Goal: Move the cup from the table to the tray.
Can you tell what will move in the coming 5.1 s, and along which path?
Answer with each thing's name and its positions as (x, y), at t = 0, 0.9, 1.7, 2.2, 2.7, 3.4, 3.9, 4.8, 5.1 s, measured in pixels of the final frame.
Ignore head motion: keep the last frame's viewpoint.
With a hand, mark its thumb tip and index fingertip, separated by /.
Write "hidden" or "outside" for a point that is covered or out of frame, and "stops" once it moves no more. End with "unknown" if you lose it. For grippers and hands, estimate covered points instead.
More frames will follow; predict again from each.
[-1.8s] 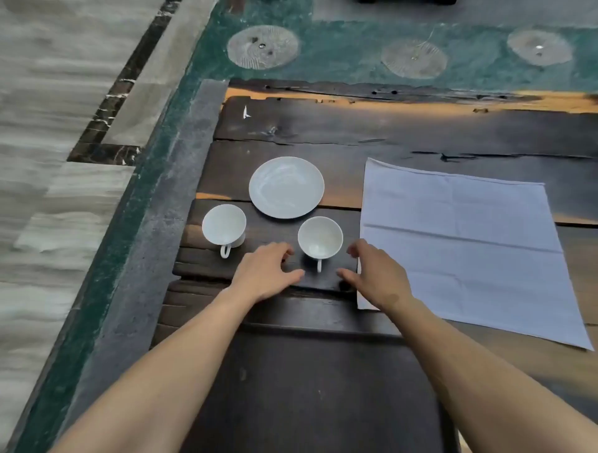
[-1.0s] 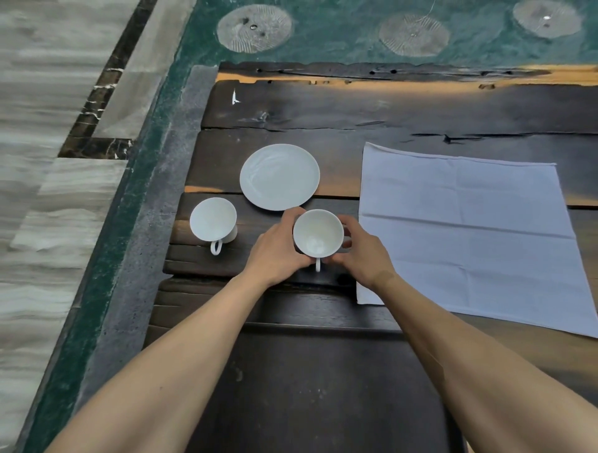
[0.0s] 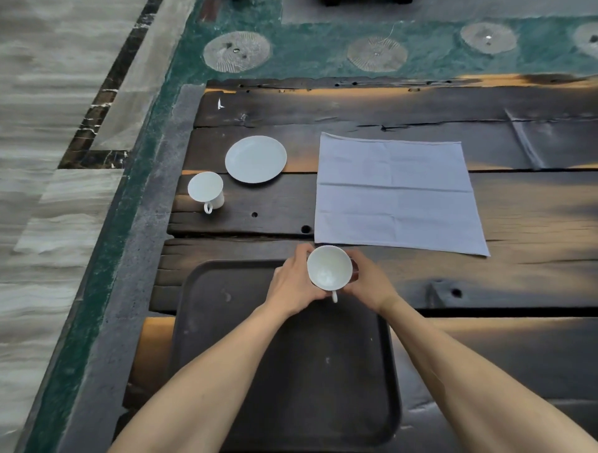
white cup: (330, 269) (340, 287) stops
left hand: (337, 293)/(314, 254) (350, 312)/(323, 278) (333, 319)/(309, 294) (300, 347)/(279, 329) (233, 350)/(222, 339) (187, 297)/(183, 290) (189, 256)/(187, 251) (201, 212)/(193, 187) (208, 206)/(200, 183)
right hand: (331, 286)/(334, 256) (344, 299)/(345, 270) (356, 316)/(359, 299) (325, 343)/(329, 331) (266, 347)/(271, 338) (211, 291)/(218, 288) (218, 247)/(225, 244) (220, 206)/(227, 187) (215, 203)/(224, 186)

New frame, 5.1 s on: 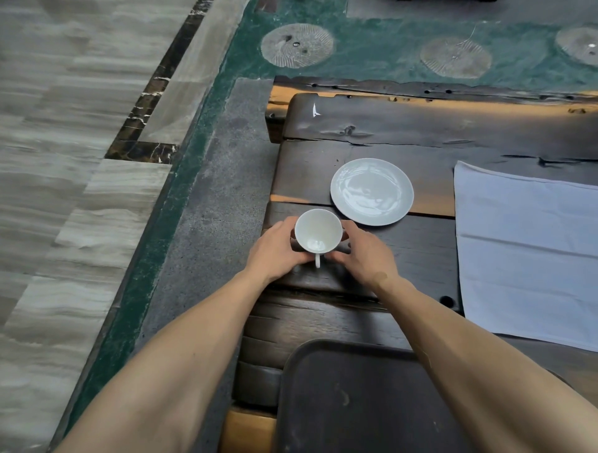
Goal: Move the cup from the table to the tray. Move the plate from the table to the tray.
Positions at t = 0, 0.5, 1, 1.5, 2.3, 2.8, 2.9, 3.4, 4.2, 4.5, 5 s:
white cup: (319, 233) (324, 241) (335, 296) (347, 373) (346, 400) (346, 401) (345, 400) (343, 392) stops
left hand: (317, 257)/(306, 222) (328, 267)/(311, 232) (342, 336)/(326, 285) (338, 416)/(339, 364) (334, 439)/(335, 379) (333, 437)/(333, 375) (335, 437)/(333, 374) (317, 419)/(324, 376) (321, 306)/(323, 301) (323, 262)/(325, 259) (326, 208)/(324, 198)
right hand: (325, 252)/(336, 228) (328, 261)/(343, 232) (336, 324)/(360, 293) (345, 408)/(375, 366) (344, 443)/(378, 405) (343, 445)/(378, 408) (344, 446)/(377, 408) (368, 434)/(378, 398) (400, 331)/(396, 324) (411, 275)/(406, 269) (415, 218)/(418, 201)

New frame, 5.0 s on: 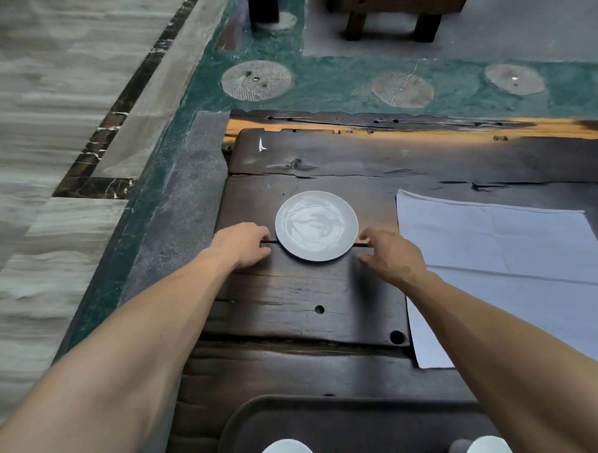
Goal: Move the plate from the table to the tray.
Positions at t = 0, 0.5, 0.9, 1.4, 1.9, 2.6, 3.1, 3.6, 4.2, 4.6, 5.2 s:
white plate: (317, 226) (317, 226) (318, 229) (324, 234) (332, 269) (346, 437) outside outside outside outside outside
left hand: (269, 246)/(269, 235) (281, 244)/(284, 216) (282, 252)/(283, 219) (281, 261)/(284, 222) (269, 307)/(277, 247) outside/(263, 380) outside outside outside outside outside
right hand: (360, 250)/(362, 233) (360, 236)/(356, 222) (357, 239)/(354, 221) (362, 258)/(361, 222) (389, 311)/(385, 244) outside/(431, 403) outside outside outside outside outside

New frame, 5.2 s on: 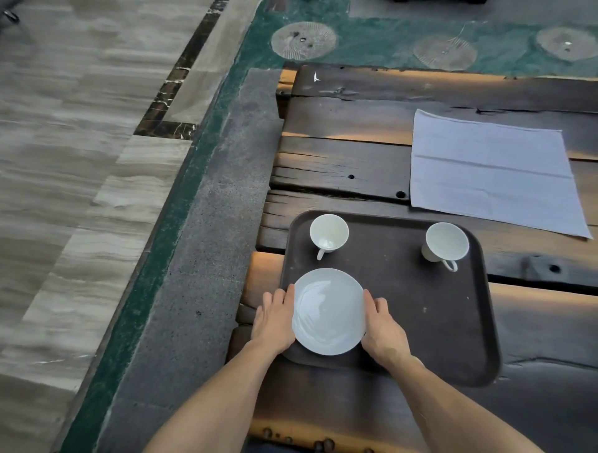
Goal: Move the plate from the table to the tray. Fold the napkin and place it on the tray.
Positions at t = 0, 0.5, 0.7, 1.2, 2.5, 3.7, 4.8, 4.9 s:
white cloth napkin: (491, 168) (491, 168) (491, 168) (491, 168) (491, 168) (491, 168) (503, 178) (506, 181)
left hand: (299, 313)/(293, 284) (298, 314)/(292, 282) (296, 316)/(293, 283) (318, 314)/(317, 289) (536, 297)/(520, 283) (431, 203)/(431, 191) (425, 197)/(427, 201) (426, 197)/(429, 200)
right hand: (359, 326)/(361, 301) (357, 325)/(360, 301) (354, 326)/(362, 300) (368, 322)/(368, 310) (570, 299)/(550, 290) (556, 226)/(546, 211) outside outside

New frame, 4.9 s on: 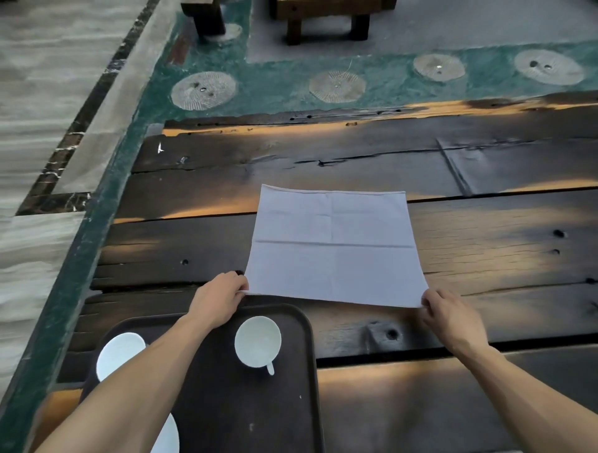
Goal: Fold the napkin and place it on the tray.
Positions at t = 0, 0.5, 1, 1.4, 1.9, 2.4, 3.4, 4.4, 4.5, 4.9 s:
white cloth napkin: (334, 245) (331, 245) (332, 235) (332, 229) (332, 229) (332, 226) (331, 223) (335, 218) (336, 216) (373, 226)
left hand: (241, 287)/(245, 289) (237, 263)/(240, 266) (247, 205)/(247, 205) (259, 185)/(260, 188) (262, 190)/(260, 193) (261, 185)/(255, 187) (285, 227)/(274, 207) (299, 174)/(295, 172) (315, 170)/(312, 167) (380, 180)/(374, 181)
right hand: (424, 307)/(427, 308) (430, 279)/(429, 277) (421, 211)/(421, 213) (408, 193)/(411, 197) (402, 197)/(407, 200) (403, 203)/(410, 193) (373, 236)/(385, 220) (377, 250)/(385, 230) (379, 249)/(389, 232) (397, 258)/(408, 240)

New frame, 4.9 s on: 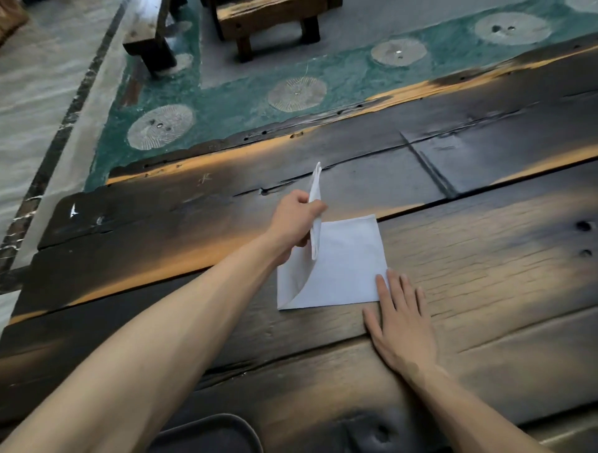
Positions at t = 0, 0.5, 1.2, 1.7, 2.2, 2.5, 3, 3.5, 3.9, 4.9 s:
left hand: (324, 209)/(315, 211) (374, 247)/(364, 251) (327, 273)/(330, 259) (315, 256)/(313, 230) (304, 257)/(285, 229) (307, 263)/(293, 234) (304, 282)/(289, 252) (296, 234)/(281, 209) (299, 238)/(292, 225) (291, 291)/(293, 284)
right hand: (373, 307)/(384, 275) (386, 310)/(399, 279) (386, 311)/(393, 275) (323, 256)/(325, 230) (340, 253)/(354, 226) (331, 269)/(340, 239) (357, 280)/(367, 250) (357, 233)/(363, 205) (358, 233)/(356, 218) (376, 292)/(359, 272)

